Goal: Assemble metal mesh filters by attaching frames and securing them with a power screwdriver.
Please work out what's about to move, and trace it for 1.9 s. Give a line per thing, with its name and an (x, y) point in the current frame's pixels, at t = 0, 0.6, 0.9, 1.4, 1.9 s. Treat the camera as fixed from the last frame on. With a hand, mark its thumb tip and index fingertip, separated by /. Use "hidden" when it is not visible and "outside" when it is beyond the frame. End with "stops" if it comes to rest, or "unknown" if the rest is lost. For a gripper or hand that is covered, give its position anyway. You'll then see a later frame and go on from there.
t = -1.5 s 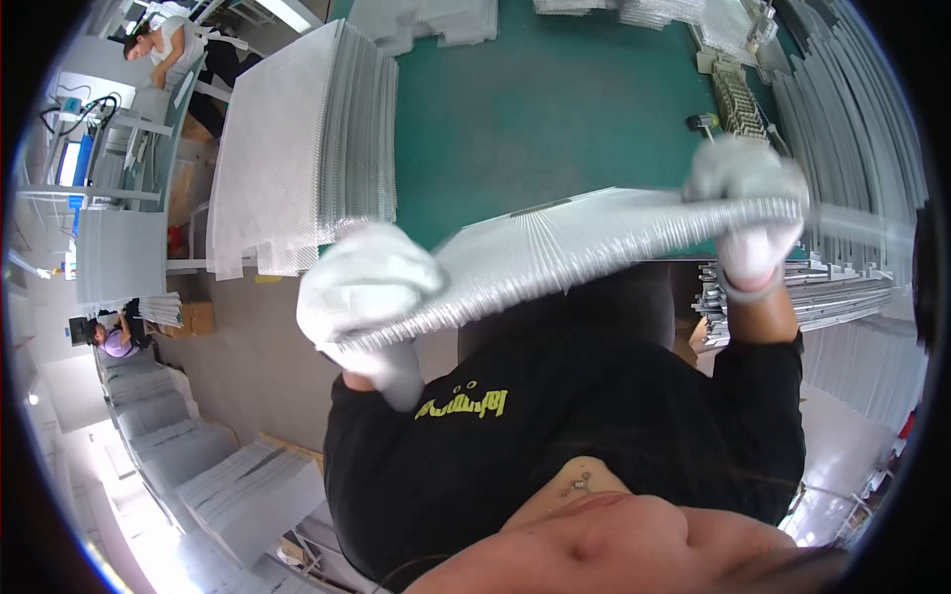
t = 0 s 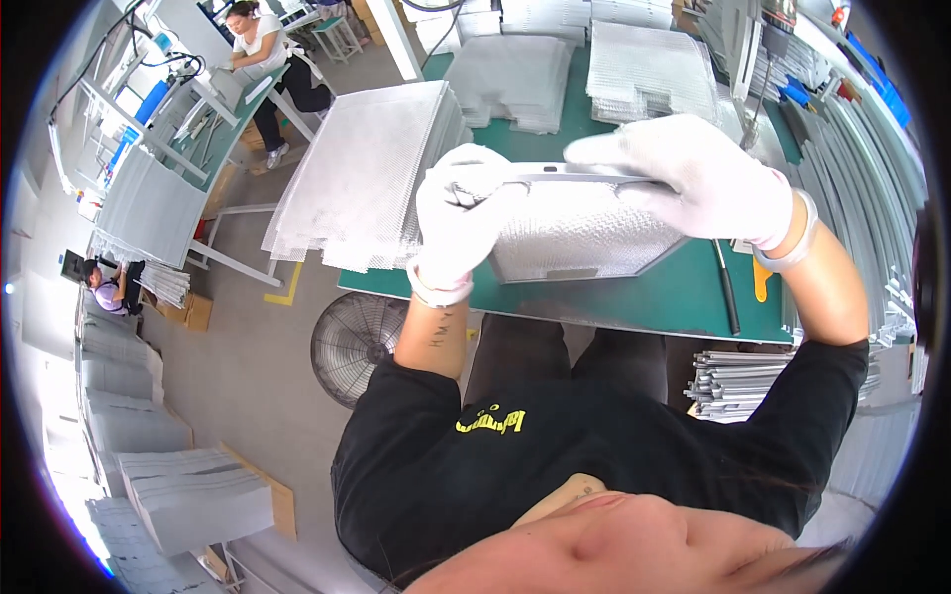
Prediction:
left hand: (520, 193)/(509, 177) (497, 168)/(457, 144) (474, 164)/(455, 141) (484, 162)/(446, 130) (488, 160)/(479, 130)
right hand: (627, 190)/(586, 156) (631, 174)/(578, 140) (629, 172)/(577, 137) (627, 181)/(577, 143) (726, 229)/(744, 201)

